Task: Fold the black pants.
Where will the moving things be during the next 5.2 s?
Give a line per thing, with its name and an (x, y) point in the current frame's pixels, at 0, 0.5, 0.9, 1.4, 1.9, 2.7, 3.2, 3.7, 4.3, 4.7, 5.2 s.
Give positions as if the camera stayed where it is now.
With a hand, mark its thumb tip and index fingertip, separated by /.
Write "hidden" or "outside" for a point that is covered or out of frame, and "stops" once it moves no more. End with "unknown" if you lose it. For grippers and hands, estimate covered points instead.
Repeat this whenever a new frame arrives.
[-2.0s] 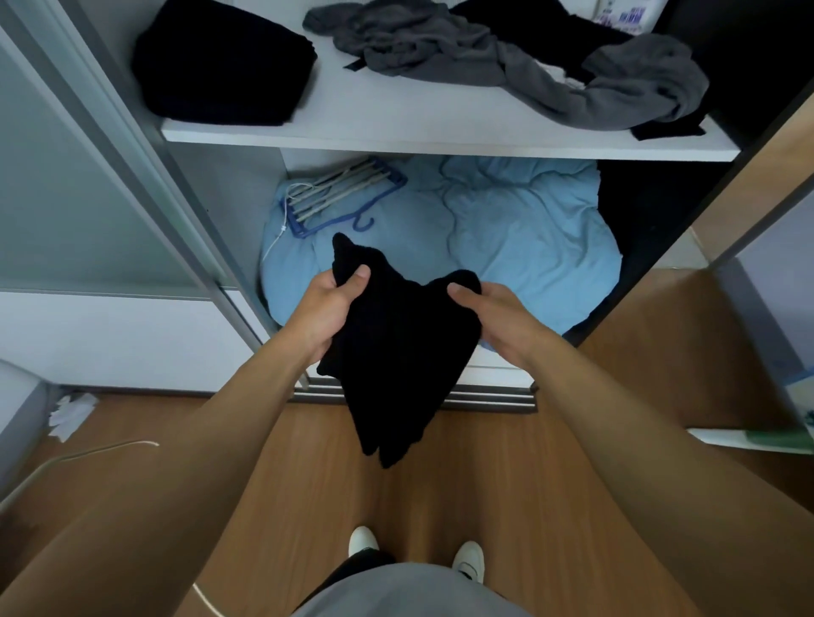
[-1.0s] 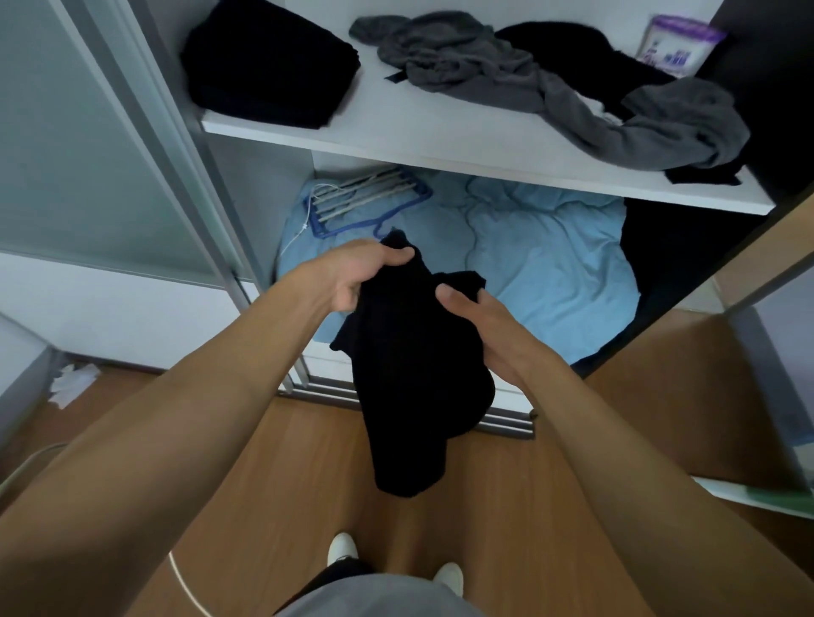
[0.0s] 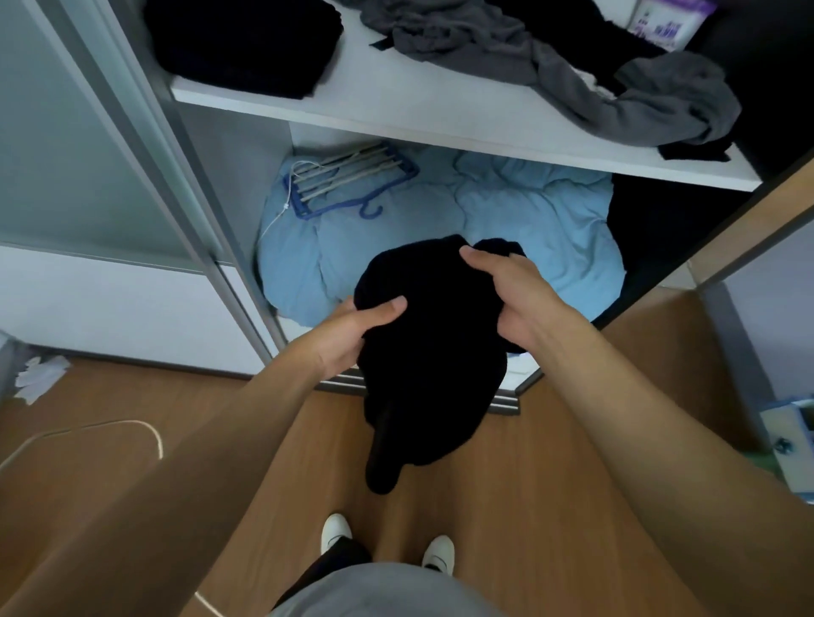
black pants: (432, 346) (443, 331) (460, 344) (441, 325) (423, 348) (432, 299) (457, 331) (485, 330) (479, 401) (517, 382) (445, 375)
left hand: (406, 300)/(412, 290) (412, 266)/(426, 271) (429, 279)/(449, 284) (385, 255)/(399, 262) (365, 256)/(327, 217) (347, 252)/(348, 236) (417, 276)/(415, 262) (465, 244)/(473, 265) (433, 292)/(453, 318) (471, 349)/(456, 340) (396, 303)/(390, 291)
right hand: (456, 250)/(450, 258) (490, 294)/(480, 288) (508, 281)/(493, 284) (525, 280)/(521, 290) (466, 322)/(472, 278) (496, 239)/(491, 247) (524, 219)/(506, 235) (595, 289)/(540, 294) (518, 375)/(503, 367) (548, 331)/(531, 340) (522, 357)/(528, 314)

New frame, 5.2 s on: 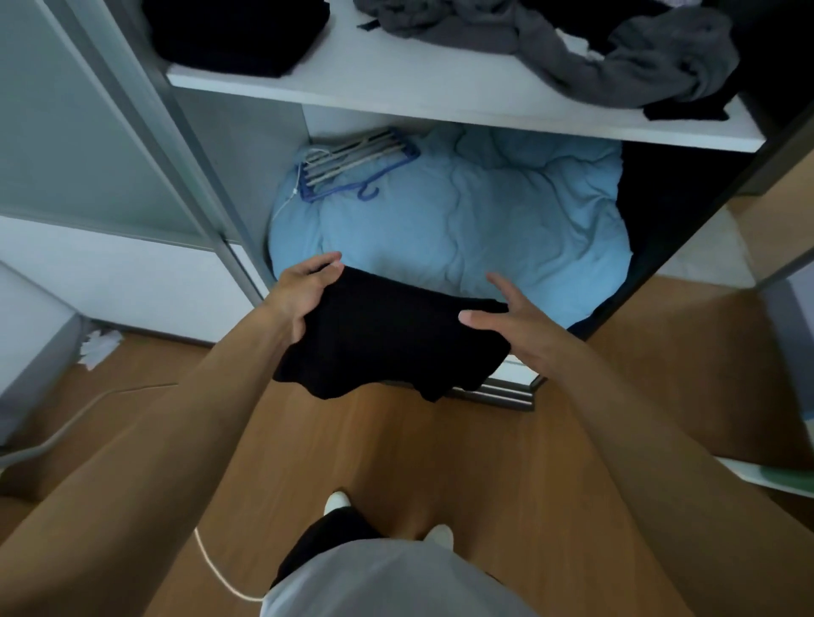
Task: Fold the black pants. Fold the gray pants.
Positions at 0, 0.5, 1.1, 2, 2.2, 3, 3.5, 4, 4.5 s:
black pants: (389, 336) (324, 308) (240, 145) outside (243, 7) (217, 18) (237, 24) stops
gray pants: (541, 45) (541, 45) (541, 45) (541, 45) (541, 45) (462, 9) (506, 41) (510, 78) (474, 101)
left hand: (342, 263)/(342, 254) (257, 303)/(277, 260) (133, 112)/(127, 98) outside outside outside (392, 3)/(391, 5) outside (402, 18)/outside
right hand: (459, 318)/(481, 280) (412, 278)/(396, 285) (313, 65)/(318, 47) outside outside outside (411, 23)/(436, 21) (388, 29)/(397, 22) (483, 80)/(499, 59)

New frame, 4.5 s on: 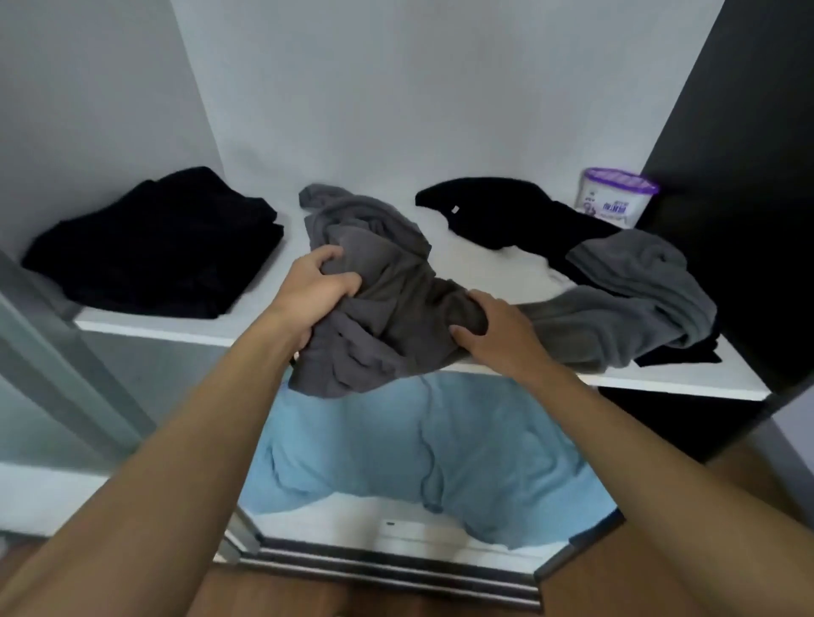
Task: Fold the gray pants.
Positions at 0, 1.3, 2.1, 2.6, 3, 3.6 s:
gray pants: (439, 312) outside outside outside outside outside
left hand: (354, 290)/(365, 262) outside outside outside outside outside
right hand: (450, 328)/(465, 298) outside outside outside outside outside

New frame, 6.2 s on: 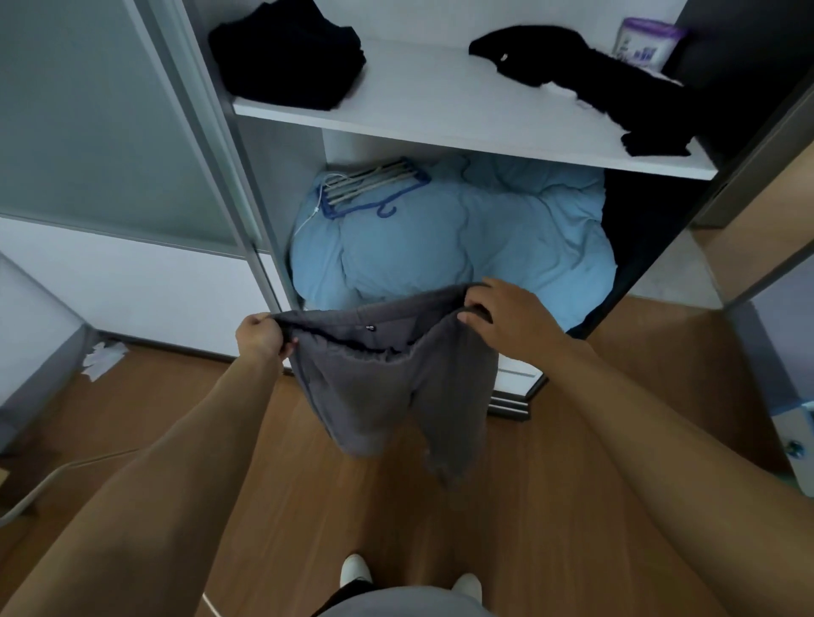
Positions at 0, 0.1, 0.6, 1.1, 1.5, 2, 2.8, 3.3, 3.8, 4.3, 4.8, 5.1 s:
gray pants: (394, 375) (399, 368) (439, 351) (449, 355) (445, 361) (422, 325) (458, 367) (486, 377) (454, 339) (438, 332) (489, 360) (511, 368)
left hand: (270, 326)/(278, 317) (278, 334)/(287, 320) (406, 342)/(413, 303) (451, 322)/(442, 327) (409, 277)/(423, 278) (418, 257)/(424, 257) (412, 292)/(416, 293) (458, 293)/(471, 277) (447, 255)/(462, 258) (409, 242)/(418, 248) (466, 336)/(461, 330) (490, 303)/(497, 300)
right hand: (459, 313)/(470, 313) (463, 292)/(475, 296) (460, 232)/(471, 236) (515, 222)/(523, 234) (498, 283)/(509, 292) (428, 333)/(453, 316) (521, 309)/(540, 311) (570, 281)/(551, 260) (494, 332)/(510, 270) (501, 269)/(490, 266) (536, 256)/(513, 269) (596, 277)/(563, 295)

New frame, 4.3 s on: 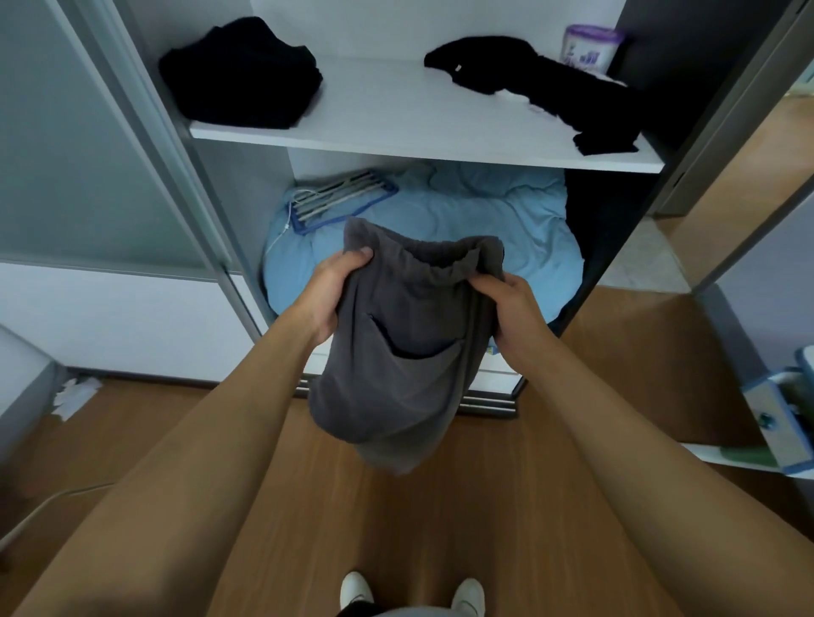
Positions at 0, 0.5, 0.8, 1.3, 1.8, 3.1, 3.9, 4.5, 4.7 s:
gray pants: (407, 341) (460, 364) (482, 370) (437, 379) (458, 385) (427, 401) (447, 409) (432, 398) (411, 406)
left hand: (371, 254)/(382, 259) (434, 343)/(432, 337) (456, 307)/(463, 304) (422, 278)/(423, 290) (394, 312)/(412, 324) (391, 298)/(408, 321) (412, 392)/(412, 389) (387, 342)/(408, 341) (346, 326)/(374, 341)
right hand: (462, 274)/(451, 272) (495, 258)/(475, 273) (554, 274)/(527, 294) (479, 390)/(478, 362) (499, 355)/(480, 351) (460, 405)/(464, 370) (481, 357)/(467, 349) (473, 385)/(464, 382) (454, 384)/(452, 370)

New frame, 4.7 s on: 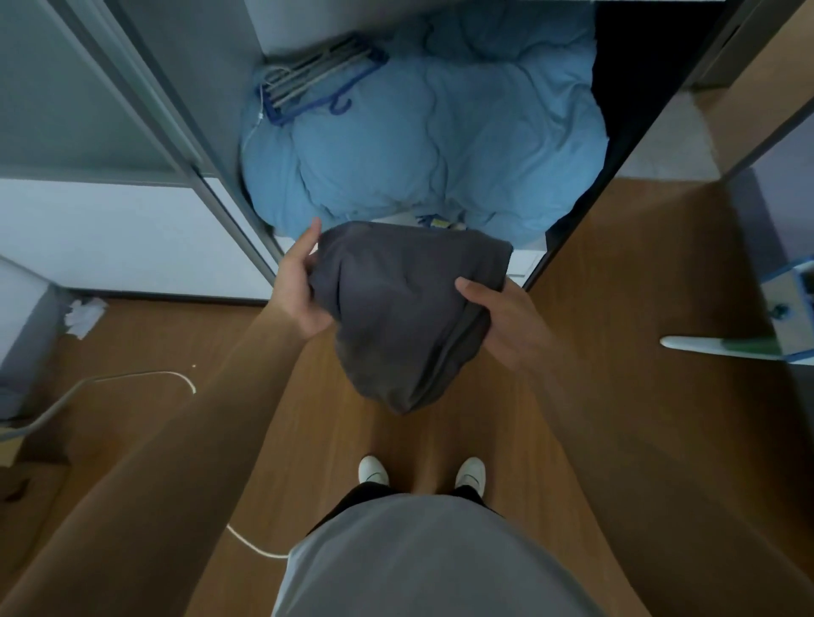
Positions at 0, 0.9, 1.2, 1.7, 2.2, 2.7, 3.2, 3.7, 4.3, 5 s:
gray pants: (407, 308) (436, 323) (423, 327) (420, 319) (420, 318) (413, 317) (415, 324) (410, 306) (410, 265) (424, 279)
left hand: (327, 221)/(363, 240) (385, 291)/(391, 285) (376, 261)/(390, 270) (371, 263)/(376, 267) (366, 261)/(373, 239) (349, 248)/(373, 245) (390, 297)/(391, 248) (358, 272)/(356, 243) (401, 172)/(408, 181) (389, 233)/(351, 206)
right hand: (454, 282)/(452, 268) (495, 272)/(480, 272) (489, 262)/(503, 260) (489, 277)/(486, 254) (475, 250)/(460, 238) (466, 279)/(467, 266) (452, 315)/(464, 275) (441, 263)/(443, 252) (441, 267)/(448, 221) (457, 175)/(422, 190)

